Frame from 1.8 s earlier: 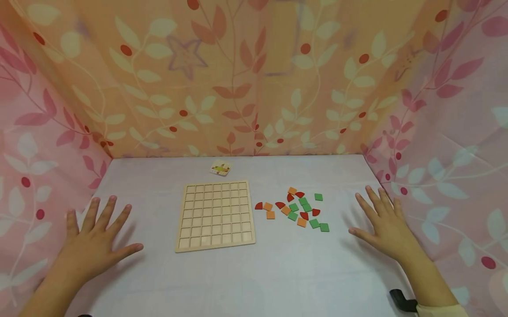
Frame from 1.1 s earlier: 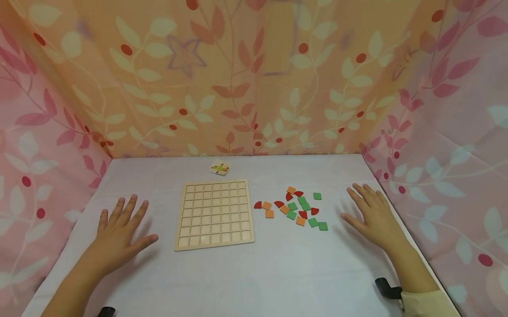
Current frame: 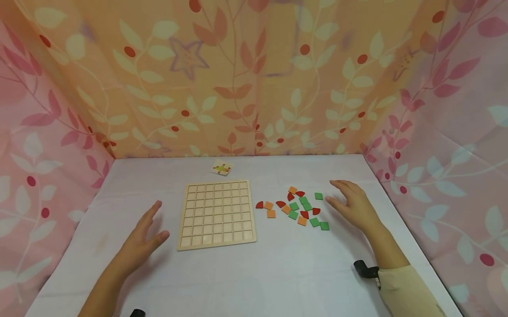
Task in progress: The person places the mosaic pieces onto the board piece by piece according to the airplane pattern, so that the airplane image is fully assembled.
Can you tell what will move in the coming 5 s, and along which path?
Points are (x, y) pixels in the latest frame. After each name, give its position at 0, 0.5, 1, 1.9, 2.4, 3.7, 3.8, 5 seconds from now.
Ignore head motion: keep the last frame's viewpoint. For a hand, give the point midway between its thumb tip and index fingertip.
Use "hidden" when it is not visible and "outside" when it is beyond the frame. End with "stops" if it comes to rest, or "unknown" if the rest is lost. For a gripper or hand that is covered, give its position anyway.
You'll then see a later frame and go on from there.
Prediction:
left hand: (163, 218) (169, 220) (174, 225) (181, 235) (183, 236) unknown
right hand: (328, 192) (317, 188) (308, 189) (301, 192) (299, 192) (299, 192) (299, 192) (294, 187)

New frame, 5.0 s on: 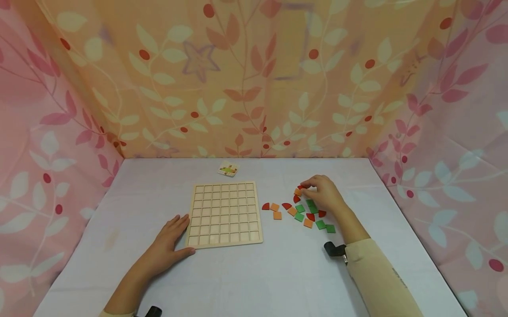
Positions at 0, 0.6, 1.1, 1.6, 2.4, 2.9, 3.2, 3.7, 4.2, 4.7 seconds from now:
red quarter-circle tile: (301, 188) (285, 187) (267, 190) (254, 195) (251, 197) stops
right hand: (301, 189) (283, 190) (266, 192) (252, 196) (248, 200) (248, 200) (248, 200) (246, 202) (250, 198) (263, 194)

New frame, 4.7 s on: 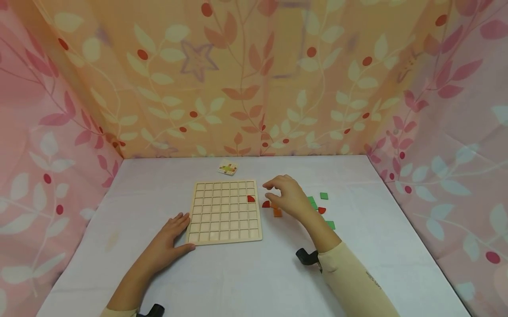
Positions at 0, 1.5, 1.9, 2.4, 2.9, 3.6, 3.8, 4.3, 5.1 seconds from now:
orange square tile: (278, 213) (278, 213) (277, 213) (277, 214) (276, 213) (264, 209) (260, 208) (253, 205) (253, 206)
right hand: (263, 192) (279, 212) (278, 214) (277, 214) (276, 214) (263, 209) (259, 208) (252, 205) (252, 206)

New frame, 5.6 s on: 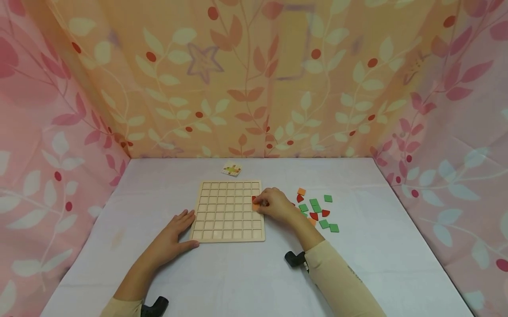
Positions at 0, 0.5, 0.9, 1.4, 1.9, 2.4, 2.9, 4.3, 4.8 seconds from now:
right hand: (254, 208) (254, 208) (253, 208) (255, 205) (269, 199) (285, 199) (308, 202) (326, 214) (325, 215)

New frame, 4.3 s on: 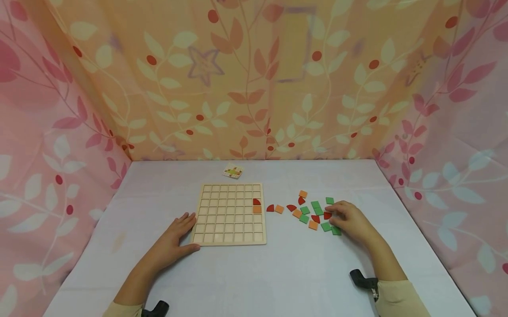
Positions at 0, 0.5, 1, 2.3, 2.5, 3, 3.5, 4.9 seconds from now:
red quarter-circle tile: (327, 216) (327, 216) (327, 217) (312, 206) (305, 203) (284, 204) (269, 208) (257, 218)
right hand: (328, 216) (327, 217) (327, 218) (311, 208) (304, 206) (283, 206) (267, 209) (253, 219)

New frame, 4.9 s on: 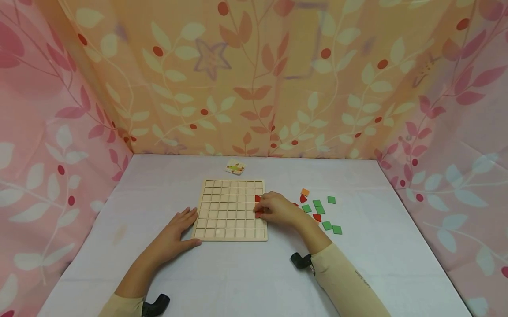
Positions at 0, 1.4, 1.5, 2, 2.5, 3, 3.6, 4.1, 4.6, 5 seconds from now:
right hand: (255, 216) (260, 210) (264, 207) (283, 200) (281, 202) (279, 205) (279, 207) (279, 208) (278, 205) (274, 205)

